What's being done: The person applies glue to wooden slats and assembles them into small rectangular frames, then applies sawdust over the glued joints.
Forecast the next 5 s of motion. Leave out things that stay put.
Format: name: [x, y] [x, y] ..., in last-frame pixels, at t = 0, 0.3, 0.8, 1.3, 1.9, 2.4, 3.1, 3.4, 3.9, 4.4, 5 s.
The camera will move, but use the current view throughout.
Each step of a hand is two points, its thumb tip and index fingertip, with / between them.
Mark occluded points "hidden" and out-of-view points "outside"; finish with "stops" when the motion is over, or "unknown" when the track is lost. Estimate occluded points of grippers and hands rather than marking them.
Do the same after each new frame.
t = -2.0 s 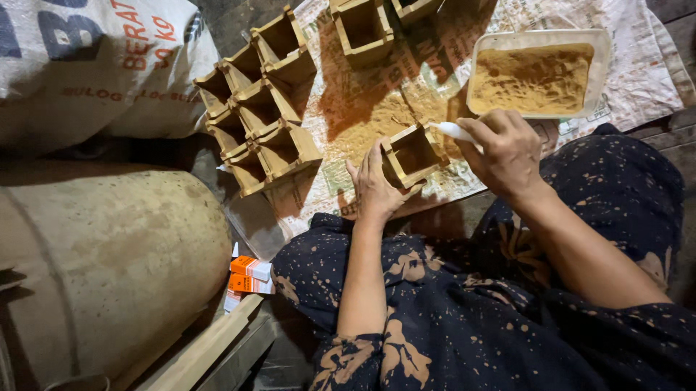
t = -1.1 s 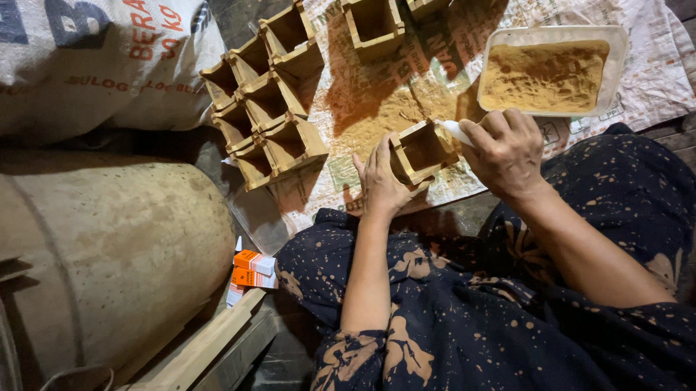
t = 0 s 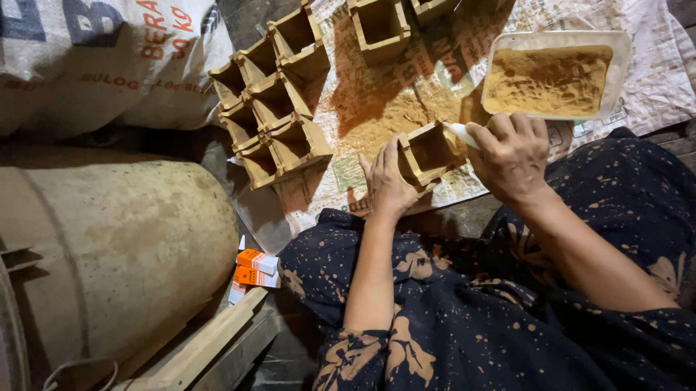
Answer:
small wooden slat box: [431, 153] [434, 154] [439, 161] [439, 162] [433, 155] [434, 154] [424, 155] [424, 155] [423, 155] [371, 153] [316, 90]
white glue bottle: [464, 134] [474, 133] [449, 151] [449, 151] [459, 181] [452, 184] [494, 158] [486, 163] [483, 164] [532, 132] [535, 129]
left hand: [428, 184]/[399, 137] [433, 181]/[402, 135] [422, 178]/[417, 139] [428, 180]/[414, 139] [414, 190]/[396, 131] [417, 185]/[403, 137] [412, 192]/[390, 141] [427, 181]/[393, 142] [409, 188]/[391, 142] [400, 157]/[343, 148] [349, 83]/[303, 124]
right hand: [476, 137]/[470, 131] [465, 134]/[482, 125] [453, 150]/[455, 145] [462, 150]/[457, 146] [464, 177]/[463, 168] [451, 173]/[456, 174] [488, 159]/[505, 146] [481, 159]/[494, 151] [479, 152]/[493, 155] [523, 139]/[542, 128] [533, 138]/[544, 124]

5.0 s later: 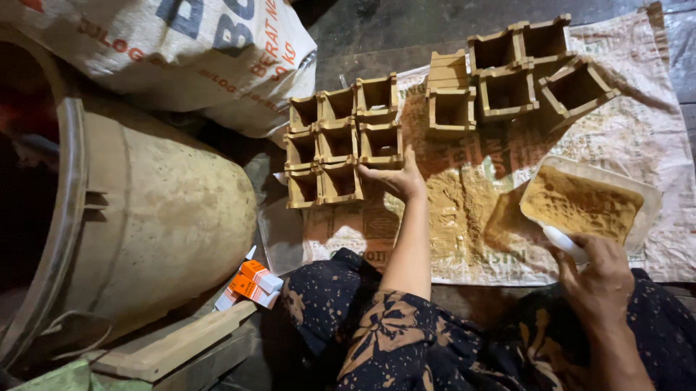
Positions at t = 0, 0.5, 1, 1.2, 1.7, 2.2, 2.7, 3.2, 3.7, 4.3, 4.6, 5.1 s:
white glue bottle: [563, 242] [567, 243] [566, 243] [566, 242] [572, 241] [571, 242] outside outside outside outside stops
small wooden slat box: [451, 112] [451, 112] [451, 112] [451, 112] [451, 112] [451, 112] [451, 112] [437, 124] [436, 232] [436, 238] [449, 236] [449, 240]
left hand: [409, 148]/[357, 168] [411, 156]/[358, 173] [402, 162]/[359, 169] [383, 166]/[359, 170] [389, 174]/[371, 179] [379, 167]/[374, 172] [442, 148]/[435, 135] [439, 139]/[435, 142] [427, 237]/[419, 231] [406, 226]/[404, 249] [429, 246]/[426, 252] [429, 252]/[428, 252]
right hand: [559, 250]/[573, 241] [555, 249]/[572, 241] [555, 249]/[573, 243] [554, 249]/[571, 241] [559, 249]/[578, 240] [559, 249]/[577, 242] [689, 255]/[695, 255] [684, 284]/outside [694, 254]/outside [555, 210]/[562, 215] [544, 210]/[547, 210] [483, 230]/[485, 226]

